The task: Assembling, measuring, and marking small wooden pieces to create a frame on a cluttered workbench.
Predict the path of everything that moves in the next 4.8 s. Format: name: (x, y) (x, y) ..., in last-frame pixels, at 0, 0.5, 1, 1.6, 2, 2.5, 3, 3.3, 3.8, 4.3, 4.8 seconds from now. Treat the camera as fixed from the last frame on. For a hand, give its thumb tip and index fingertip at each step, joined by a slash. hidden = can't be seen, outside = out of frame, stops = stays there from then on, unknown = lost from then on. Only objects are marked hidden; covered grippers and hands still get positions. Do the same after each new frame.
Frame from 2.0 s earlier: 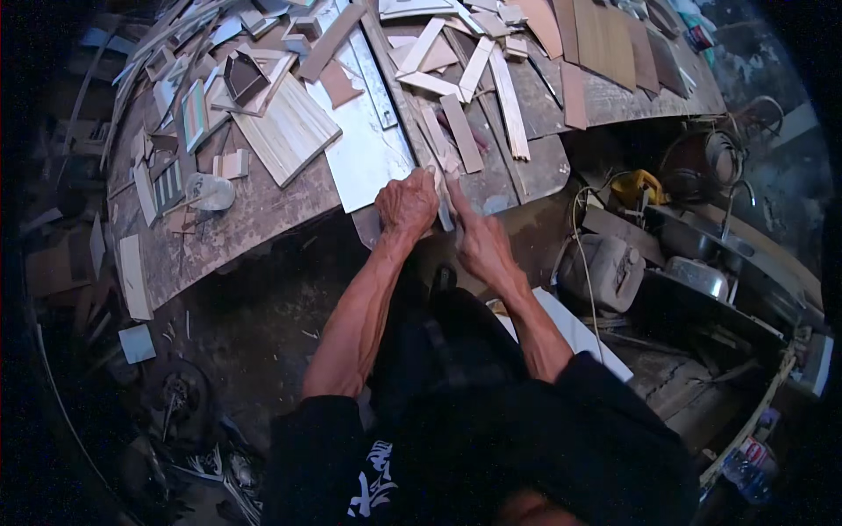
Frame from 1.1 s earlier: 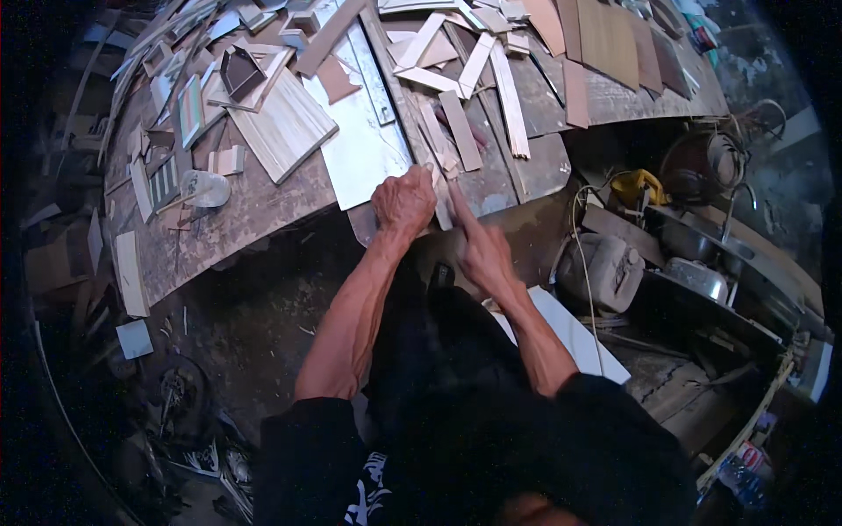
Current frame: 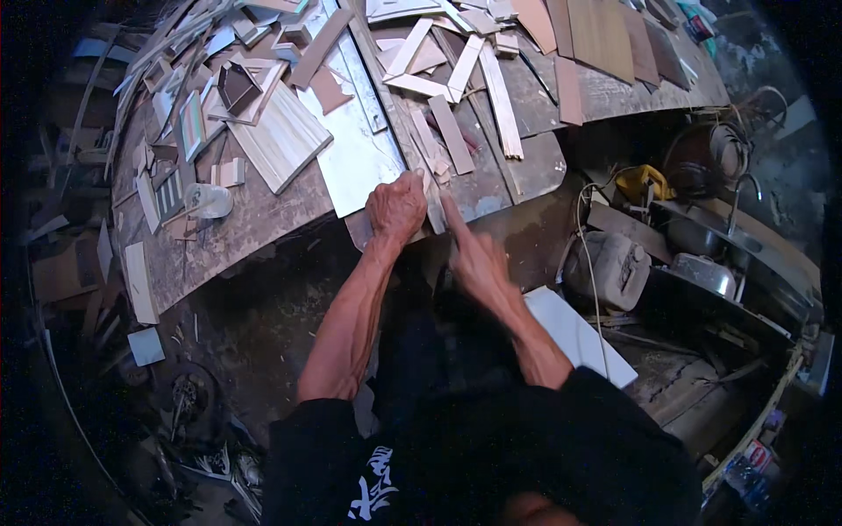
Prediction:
small mitered wood piece: (424, 181) (430, 180) (428, 180) (426, 179) (424, 185) (427, 181) (416, 202) (392, 205) (396, 199) (406, 173) (412, 163)
blue hand saw: (438, 188) (447, 183) (471, 202) (465, 180) (474, 209) (473, 191) (559, 139) (504, 82) (536, 63) stops
reddish-brown sanding stick: (468, 142) (468, 142) (468, 142) (468, 142) (468, 142) (468, 142) (468, 142) (468, 142) (468, 142) (474, 112) (470, 96)
short flat pinkish wood strip: (451, 134) (451, 134) (451, 134) (451, 134) (451, 134) (451, 134) (451, 134) (451, 134) (461, 129) (464, 121) (464, 121)
left hand: (420, 176)/(413, 190) (425, 173)/(415, 187) (424, 170)/(414, 184) (421, 170)/(413, 183) (419, 174)/(411, 189) (421, 174)/(411, 188) (408, 176)/(406, 202) (381, 188)/(390, 206) (394, 174)/(384, 205) (400, 144)/(414, 167) (415, 146)/(418, 161)
right hand: (463, 251)/(452, 200) (465, 239)/(453, 191) (469, 249)/(461, 207) (461, 238)/(451, 189) (467, 264)/(456, 215) (463, 243)/(453, 197) (514, 170)/(518, 152) (480, 139)/(496, 121) (494, 132)/(503, 122) (489, 129)/(488, 118) (467, 128)/(462, 91)

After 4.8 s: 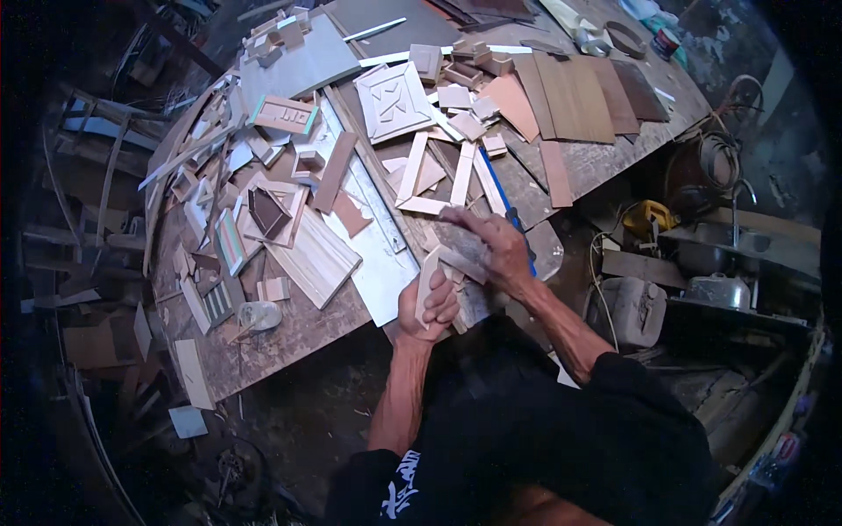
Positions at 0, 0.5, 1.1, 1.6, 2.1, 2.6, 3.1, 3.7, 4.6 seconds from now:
small mitered wood piece: (426, 285) (438, 288) (443, 289) (430, 287) (424, 268) (454, 305) (439, 292) (423, 291) (433, 283)
reddish-brown sanding stick: (463, 220) (498, 209) (483, 223) (471, 214) (458, 240) (435, 241) (451, 261) (461, 239) (457, 235)
left hand: (427, 269)/(431, 285) (433, 267)/(445, 289) (437, 274)/(451, 279) (431, 273)/(435, 285) (414, 259)/(412, 256) (430, 324)/(445, 310) (434, 283)/(448, 284) (416, 283)/(433, 292) (428, 276)/(441, 288)
right hand: (466, 248)/(456, 216) (513, 223)/(496, 191) (505, 245)/(477, 219) (476, 233)/(465, 204) (474, 242)/(460, 257) (446, 252)/(450, 261) (473, 278)/(446, 255) (470, 271)/(451, 234) (478, 265)/(453, 238)

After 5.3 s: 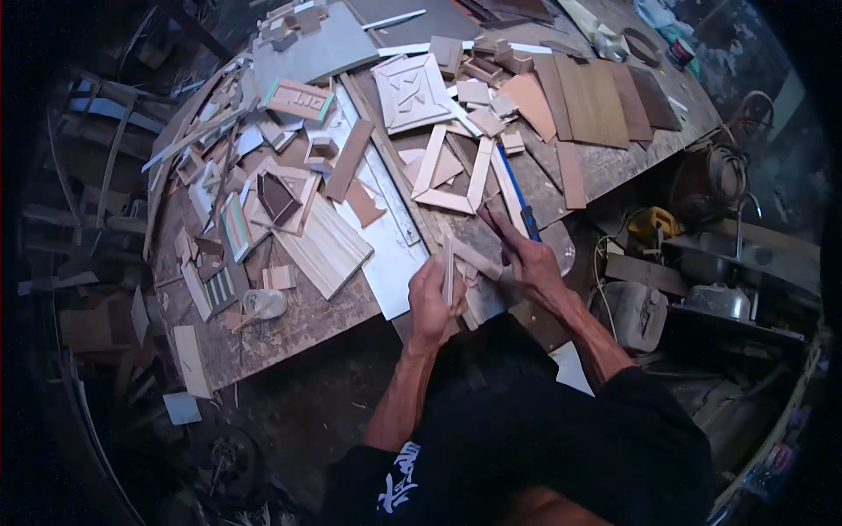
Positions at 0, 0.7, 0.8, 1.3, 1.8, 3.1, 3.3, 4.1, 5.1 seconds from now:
small mitered wood piece: (449, 270) (449, 274) (440, 277) (451, 268) (449, 273) (500, 225) (468, 218) (450, 248) (464, 246)
reddish-brown sanding stick: (493, 224) (482, 225) (513, 203) (470, 236) (470, 247) (488, 245) (477, 243) (474, 264) hidden
rectangular wooden frame: (454, 170) (454, 170) (454, 170) (454, 170) (454, 170) (451, 170) (452, 173) (453, 204) (437, 186)
left hand: (441, 257)/(452, 278) (436, 256)/(454, 277) (430, 261)/(455, 281) (452, 272)/(450, 265) (447, 283)/(446, 274) (424, 186)/(409, 182) (422, 186)/(415, 191) (424, 232)/(431, 233) (440, 254)/(424, 238)
right hand: (508, 253)/(492, 208) (499, 255)/(478, 222) (522, 223)/(516, 183) (502, 261)/(475, 222) (489, 278)/(467, 247) (509, 243)/(513, 224) (487, 233)/(488, 209) (476, 254)/(467, 235) (484, 238)/(480, 230)

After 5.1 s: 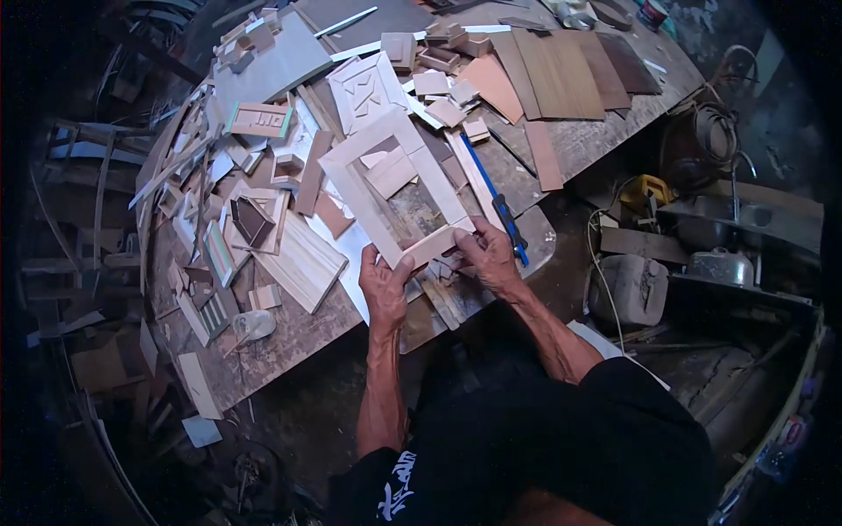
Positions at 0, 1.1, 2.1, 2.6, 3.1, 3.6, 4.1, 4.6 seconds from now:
small mitered wood piece: (433, 246) (418, 274) (408, 263) (408, 270) (410, 269) (410, 270) (399, 275) (300, 348)
rectangular wooden frame: (396, 188) (392, 216) (376, 218) (395, 228) (397, 226) (400, 224) (392, 228) (394, 228)
left hand: (409, 257)/(392, 242) (413, 288)/(392, 257) (381, 274)/(377, 264) (394, 272)/(387, 261) (400, 272)/(394, 265) (406, 274)/(396, 264) (398, 293)/(399, 286) (312, 346)/(309, 342)
right hand: (453, 235)/(450, 226) (448, 271)/(433, 248) (437, 261)/(427, 222) (431, 277)/(421, 255) (432, 277)/(423, 256) (432, 274)/(429, 256) (421, 282)/(419, 275) (272, 342)/(247, 309)

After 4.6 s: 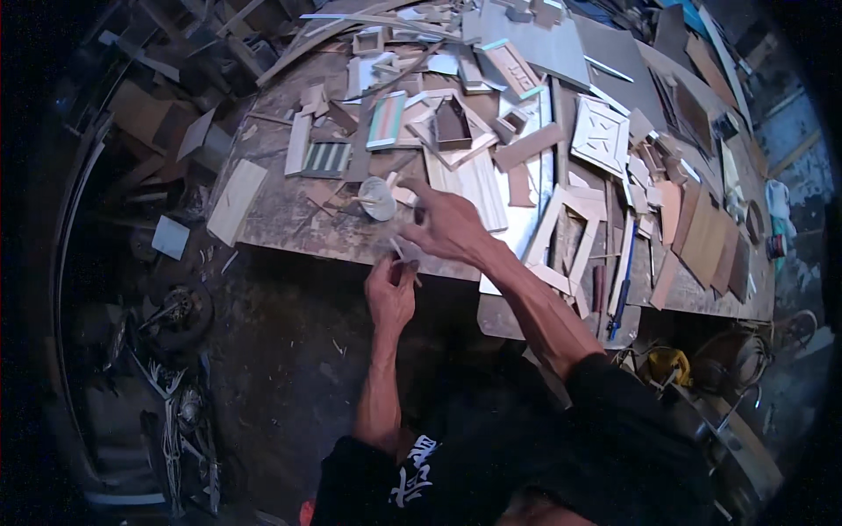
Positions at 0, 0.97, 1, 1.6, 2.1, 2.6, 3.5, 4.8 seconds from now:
small mitered wood piece: (401, 258) (376, 229) (375, 228) (379, 221) (442, 231) (470, 236) (478, 243) (492, 242)
thin wooden glue stick: (360, 199) (381, 183) (381, 183) (426, 172) (497, 234) (520, 241) (533, 247) (543, 239)
left hand: (416, 266)/(411, 260) (388, 251)/(389, 238) (389, 251)/(389, 238) (385, 235)/(374, 225) (443, 231)/(452, 230) (472, 233)/(481, 231) (479, 242)/(488, 240) (493, 245)/(501, 247)
right hand: (405, 231)/(407, 185) (383, 168)/(391, 168) (384, 167)/(392, 168) (487, 168)/(478, 174) (536, 267)/(529, 253) (556, 270)/(554, 264) (567, 275)/(568, 271) (569, 277)/(571, 272)

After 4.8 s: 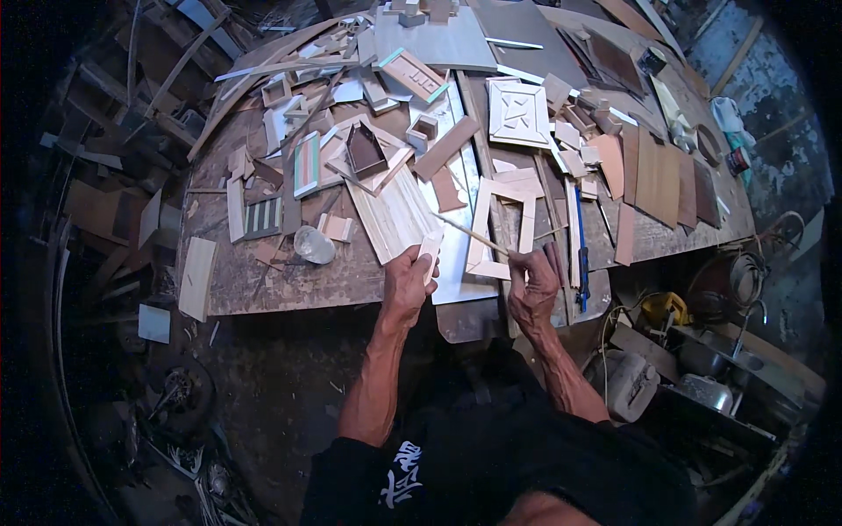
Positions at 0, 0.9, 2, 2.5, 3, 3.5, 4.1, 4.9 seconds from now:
small mitered wood piece: (429, 254) (415, 244) (400, 246) (392, 246) (392, 246) (394, 243) (397, 243) (353, 272)
thin wooden glue stick: (476, 237) (478, 254) (469, 264) (466, 265) (452, 271) (448, 274) (456, 264) (405, 229)
left hand: (430, 256)/(440, 255) (415, 245)/(418, 244) (405, 242)/(403, 250) (398, 247)/(397, 255) (401, 245)/(399, 250) (401, 242)/(400, 247) (407, 240)/(405, 243) (357, 275)/(357, 274)
right hand: (516, 265)/(516, 260) (511, 289)/(506, 282) (500, 299)/(496, 287) (494, 296)/(490, 287) (487, 305)/(484, 295) (484, 309)/(481, 298) (490, 297)/(489, 288) (444, 247)/(444, 235)

